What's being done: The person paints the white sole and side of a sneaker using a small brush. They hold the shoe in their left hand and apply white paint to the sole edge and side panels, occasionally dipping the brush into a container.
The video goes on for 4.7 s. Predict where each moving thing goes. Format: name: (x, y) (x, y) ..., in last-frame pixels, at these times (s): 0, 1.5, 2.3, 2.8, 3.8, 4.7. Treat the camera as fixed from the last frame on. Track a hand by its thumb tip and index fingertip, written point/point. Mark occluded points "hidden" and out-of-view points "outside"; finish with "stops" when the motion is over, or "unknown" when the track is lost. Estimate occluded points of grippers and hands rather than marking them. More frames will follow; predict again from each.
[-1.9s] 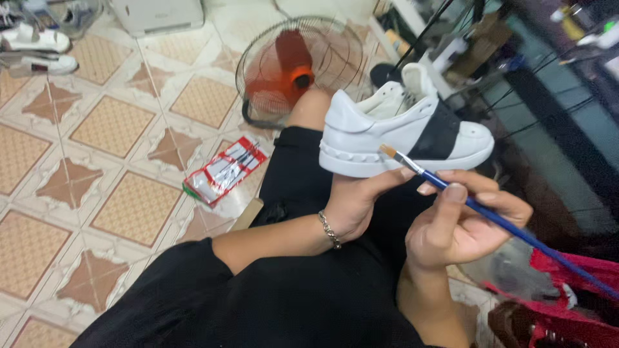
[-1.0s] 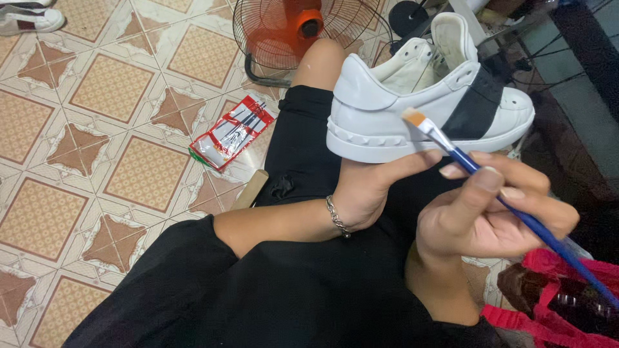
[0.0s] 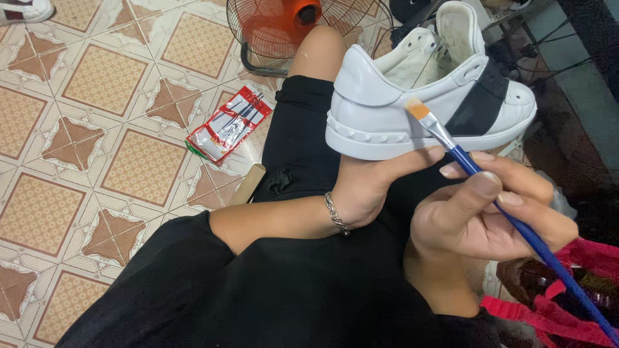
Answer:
blue-handled paintbrush: (511, 214) (478, 230) (476, 235) (489, 237) (509, 238) (493, 237)
left hand: (438, 151)/(425, 120) (434, 158)/(419, 113) (436, 157)/(421, 121) (434, 156)/(419, 117) (431, 155)/(416, 125) (429, 151)/(412, 128)
right hand: (500, 181)/(513, 201) (477, 205)/(490, 223) (478, 205)/(485, 226) (481, 196)/(489, 224) (483, 181)/(497, 211) (474, 186)/(485, 211)

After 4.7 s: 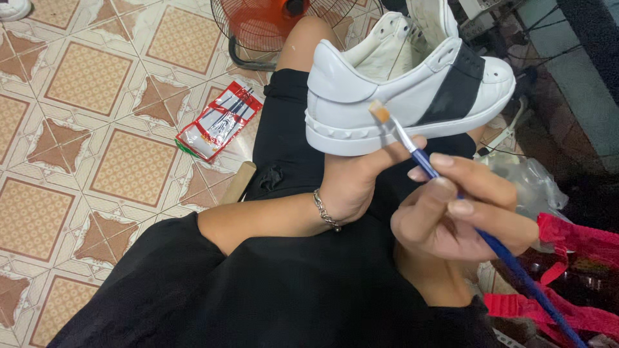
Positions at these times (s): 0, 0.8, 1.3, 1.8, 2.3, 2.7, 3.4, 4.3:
blue-handled paintbrush: (484, 232) (535, 204) (527, 221) (547, 213) (549, 204) (559, 215) (546, 219) (527, 237)
left hand: (419, 144)/(401, 121) (425, 151)/(413, 107) (425, 150)/(411, 102) (421, 147)/(406, 96) (422, 153)/(408, 100) (423, 155)/(409, 104) (421, 151)/(407, 102) (415, 142)/(407, 107)
right hand: (464, 180)/(475, 206) (514, 161)/(526, 192) (515, 176)/(529, 205) (526, 162)/(532, 193) (539, 160)/(544, 187) (545, 164)/(548, 191) (536, 174)/(541, 200) (515, 184)/(523, 211)

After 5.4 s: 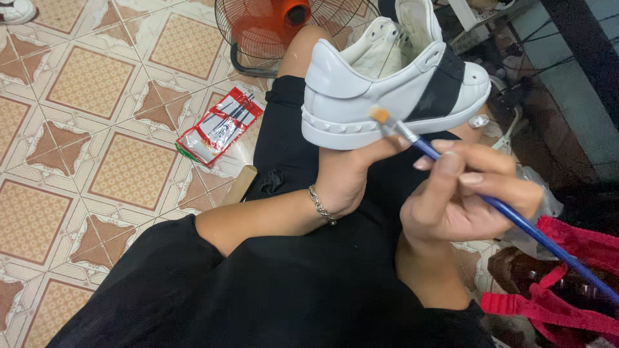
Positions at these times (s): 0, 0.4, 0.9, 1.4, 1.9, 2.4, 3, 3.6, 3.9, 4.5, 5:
blue-handled paintbrush: (498, 205) (509, 221) (485, 228) (483, 222) (497, 237) (493, 228) (504, 233) (520, 219) (518, 214) (521, 212) outside
left hand: (409, 141)/(393, 118) (408, 138)/(390, 100) (406, 140)/(388, 101) (407, 139)/(393, 102) (404, 139)/(386, 99) (404, 140)/(385, 97) (399, 138)/(381, 101) (404, 140)/(386, 93) (403, 140)/(385, 101) (404, 143)/(387, 99) (392, 119)/(374, 87)
right hand: (462, 155)/(479, 180) (474, 160)/(488, 188) (453, 170)/(472, 195) (459, 169)/(474, 193) (466, 169)/(482, 196) (455, 164)/(473, 184) (446, 152)/(461, 176) (472, 142)/(482, 167) (466, 146)/(481, 170) (471, 146)/(485, 174) outside

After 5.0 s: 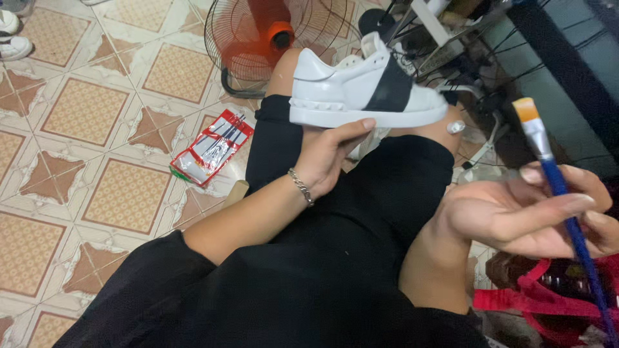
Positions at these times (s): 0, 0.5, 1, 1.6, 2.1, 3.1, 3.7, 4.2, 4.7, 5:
white sneaker with black stripe: (364, 90) (361, 95) (336, 112) (342, 115) (343, 109) (338, 109) (338, 106) (335, 106) (314, 97) (314, 96)
blue-handled paintbrush: (573, 227) (588, 203) (520, 184) (520, 166) (515, 163) (522, 173) (507, 184) (434, 182) (407, 207) (403, 205)
left hand: (371, 126)/(353, 99) (346, 126)/(338, 100) (294, 120)/(312, 107) (309, 131)/(318, 111) (313, 134)/(317, 111) (322, 133)/(318, 114) (340, 143)/(321, 118) (346, 147)/(300, 123) (336, 141)/(283, 129) (337, 141)/(283, 129)
right hand: (583, 200)/(574, 206) (576, 148)/(594, 167) (508, 149)/(524, 154) (488, 132)/(503, 135) (485, 131)/(491, 135) (500, 139)/(501, 148) (470, 136)/(480, 156) (377, 146)/(401, 161) (359, 164)/(386, 177) (349, 164)/(377, 175)

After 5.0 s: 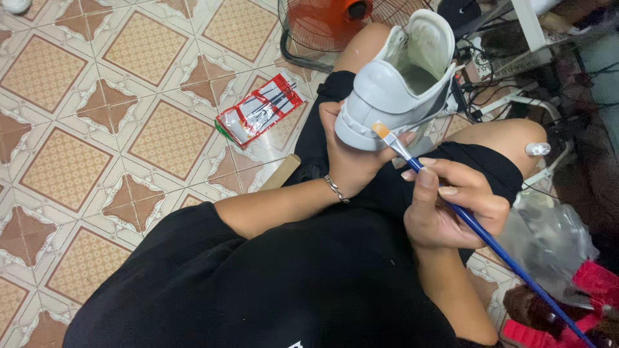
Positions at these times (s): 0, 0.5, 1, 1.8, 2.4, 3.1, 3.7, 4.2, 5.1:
blue-handled paintbrush: (484, 233) (470, 230) (464, 236) (460, 239) (472, 235) (477, 233) (478, 238) (473, 238) (495, 240)
right hand: (429, 172)/(459, 192) (415, 163)/(435, 193) (410, 167)/(431, 198) (407, 170)/(424, 200) (417, 167)/(436, 195) (426, 162)/(445, 191) (412, 160)/(435, 190) (403, 158)/(424, 189) (439, 157)/(447, 187)

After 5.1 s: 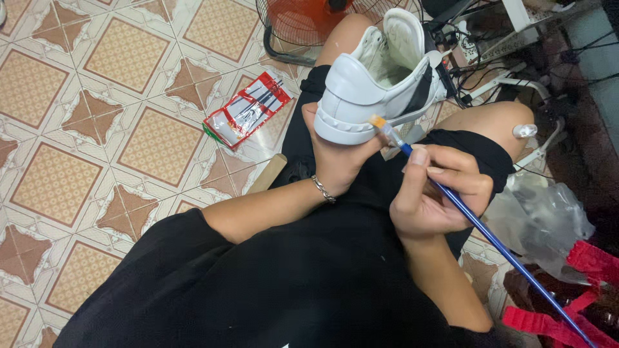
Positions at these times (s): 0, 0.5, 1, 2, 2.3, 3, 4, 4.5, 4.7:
white sneaker with black stripe: (377, 82) (379, 83) (376, 84) (384, 86) (385, 88) (385, 89) stops
blue-handled paintbrush: (482, 228) (479, 226) (489, 218) (482, 222) (492, 223) (509, 218) (490, 234) (503, 230) (615, 211)
left hand: (388, 136)/(341, 111) (392, 140)/(344, 110) (390, 140)/(346, 107) (392, 142)/(357, 106) (394, 143)/(359, 106) (388, 144)/(334, 118) (390, 144)/(336, 117) (386, 144)/(361, 110) (390, 140)/(365, 103)
right hand: (421, 148)/(431, 178) (410, 149)/(428, 179) (428, 144)/(445, 178) (424, 149)/(439, 177) (438, 151)/(454, 180) (460, 148)/(476, 177) (441, 160)/(462, 189) (457, 162)/(474, 189) (615, 153)/outside

